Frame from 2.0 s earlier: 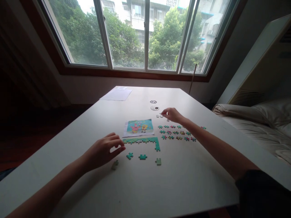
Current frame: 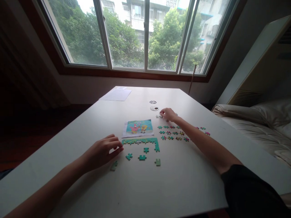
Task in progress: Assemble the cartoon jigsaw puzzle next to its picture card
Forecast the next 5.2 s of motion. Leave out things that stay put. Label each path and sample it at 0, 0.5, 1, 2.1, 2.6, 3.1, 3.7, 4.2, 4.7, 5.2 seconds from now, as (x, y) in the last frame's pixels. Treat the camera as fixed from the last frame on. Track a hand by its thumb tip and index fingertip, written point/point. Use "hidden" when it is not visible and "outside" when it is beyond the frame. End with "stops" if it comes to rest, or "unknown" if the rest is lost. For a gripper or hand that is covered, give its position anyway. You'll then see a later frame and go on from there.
teal jigsaw edge piece: hidden (161, 114) (146, 164) stops
teal jigsaw edge piece: (142, 158) (142, 158) (142, 158) (142, 158) (141, 159) (142, 161) (149, 152) (158, 151) (159, 154) (157, 157)
left hand: (121, 148)/(120, 152) (122, 149)/(121, 153) (114, 155)/(110, 158) (113, 153)/(108, 156) (113, 153)/(109, 157) (113, 153)/(109, 157) (116, 153)/(111, 157) (156, 192)/(158, 188) (156, 187)/(161, 177) (154, 185)/(160, 177)
right hand: (160, 114)/(159, 115) (161, 113)/(161, 112) (148, 165)/(147, 164) (145, 162)/(144, 161) (146, 160)/(144, 160) (146, 158)/(144, 159) (153, 151)/(153, 151) (161, 149)/(160, 149) (160, 151)/(157, 152) (158, 152)/(155, 155)

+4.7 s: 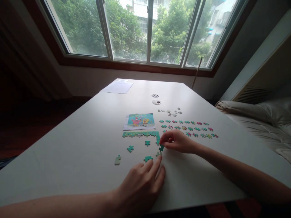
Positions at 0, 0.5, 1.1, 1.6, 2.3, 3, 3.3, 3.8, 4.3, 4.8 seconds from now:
left hand: (157, 180)/(163, 170) (155, 178)/(161, 170) (157, 181)/(163, 171) (158, 177)/(161, 173) (145, 141)/(145, 139) (146, 142)/(148, 142) (150, 158)/(152, 160) (151, 165)/(153, 162) stops
right hand: (162, 145)/(159, 146) (160, 145)/(157, 148) (159, 150)/(157, 152) (161, 146)/(160, 148) (164, 143)/(163, 145) (162, 154)/(161, 150) (161, 150)/(159, 150) (160, 146)/(159, 147) stops

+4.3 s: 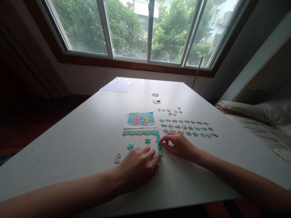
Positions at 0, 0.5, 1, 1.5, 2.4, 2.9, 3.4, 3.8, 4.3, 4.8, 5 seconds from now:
teal jigsaw edge piece: (130, 147) (130, 147) (130, 147) (130, 147) (130, 147) (130, 147) (130, 147) (127, 146) (125, 146) (122, 145) (122, 146)
left hand: (156, 163)/(156, 161) (155, 163)/(156, 161) (149, 160)/(148, 159) (126, 141)/(119, 146) (125, 143)/(117, 147) (125, 143)/(117, 148) (128, 145)/(119, 149) (124, 145)/(117, 145) (123, 148)/(120, 147) (117, 146)/(120, 144) (117, 146)/(122, 144)
right hand: (163, 144)/(160, 145) (163, 145)/(160, 147) (164, 148)/(163, 147) (166, 151)/(165, 149) (165, 152)/(165, 149) (165, 151)/(164, 149) (167, 149)/(164, 149) (167, 149)/(165, 149) (167, 148)/(165, 149) (165, 147)/(163, 148) (161, 145)/(157, 145)

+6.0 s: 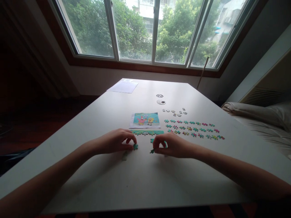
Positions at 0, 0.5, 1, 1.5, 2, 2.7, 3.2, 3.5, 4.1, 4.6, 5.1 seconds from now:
teal jigsaw edge piece: (152, 140) (152, 140) (152, 140) (152, 141) (153, 141) (157, 141) (153, 144) (151, 138) (153, 138) (146, 156) (146, 157)
teal jigsaw edge piece: (152, 151) (148, 147) (145, 149) (144, 150) (147, 149) (144, 147) (145, 146) stops
teal jigsaw edge piece: (135, 147) (142, 151) (142, 152) (142, 153) (142, 154) (143, 152) (145, 152) stops
left hand: (132, 148)/(136, 146) (136, 151)/(140, 153) (136, 151)/(142, 153) (136, 152)/(141, 155) (138, 150)/(145, 151) (143, 146)/(145, 146) (152, 145)/(149, 149) (149, 141)/(148, 143) (140, 139)/(143, 139) (142, 147)/(145, 145) (140, 145)/(144, 142)
right hand: (156, 152)/(155, 151) (152, 147)/(148, 146) (149, 148)/(147, 148) (148, 147)/(147, 148) (155, 143)/(154, 141) (157, 140)/(155, 139) (152, 142)/(151, 138) (155, 139)/(155, 139) (157, 141)/(157, 142) (151, 156)/(152, 157) (151, 157)/(151, 158)

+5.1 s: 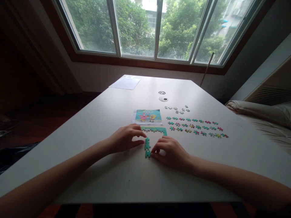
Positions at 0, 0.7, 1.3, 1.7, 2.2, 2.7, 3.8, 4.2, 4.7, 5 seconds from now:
teal jigsaw edge piece: (148, 154) (151, 155) (157, 145) (161, 140) (160, 141) (157, 152) (156, 151) (154, 150) (153, 149) (154, 144)
pale green jigsaw corner piece: (126, 153) (130, 152) (140, 157) (145, 155) (154, 157) (156, 159) (155, 158) (154, 157) (153, 155) (154, 150)
left hand: (142, 142)/(146, 139) (126, 150)/(119, 145) (135, 157)/(133, 153) (132, 167)/(147, 163) (139, 170)/(155, 161) (140, 170)/(156, 161) (140, 170)/(156, 160) (140, 169)/(154, 159) (141, 165)/(153, 158) (144, 159)/(153, 153)
right hand: (153, 154)/(153, 155) (155, 155)/(156, 156) (162, 146)/(163, 147) (165, 140)/(166, 142) (164, 142)/(165, 144) (162, 153)/(162, 154) (170, 143)/(168, 144) (172, 150)/(165, 150) stops

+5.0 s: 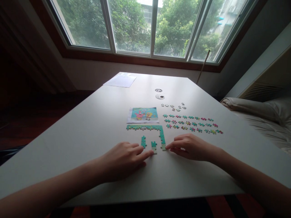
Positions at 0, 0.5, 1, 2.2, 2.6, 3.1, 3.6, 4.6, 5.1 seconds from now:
teal jigsaw edge piece: (143, 139) (143, 139) (143, 139) (147, 139) (145, 138) (145, 137) (145, 136) (144, 138) (135, 140)
left hand: (143, 161)/(153, 154) (143, 155)/(154, 149) (146, 156)/(154, 150) (142, 152)/(145, 150) (140, 147)/(144, 146) (139, 145)/(143, 144) (140, 139)/(141, 140) (142, 139)/(141, 139) (133, 136)/(139, 137)
right hand: (173, 150)/(166, 151) (174, 150)/(167, 151) (175, 150)/(169, 151) (176, 151)/(170, 152) (177, 151)/(171, 152) (177, 152)/(171, 152) (174, 148)/(171, 150) (160, 149)/(159, 150) (160, 147)/(159, 148)

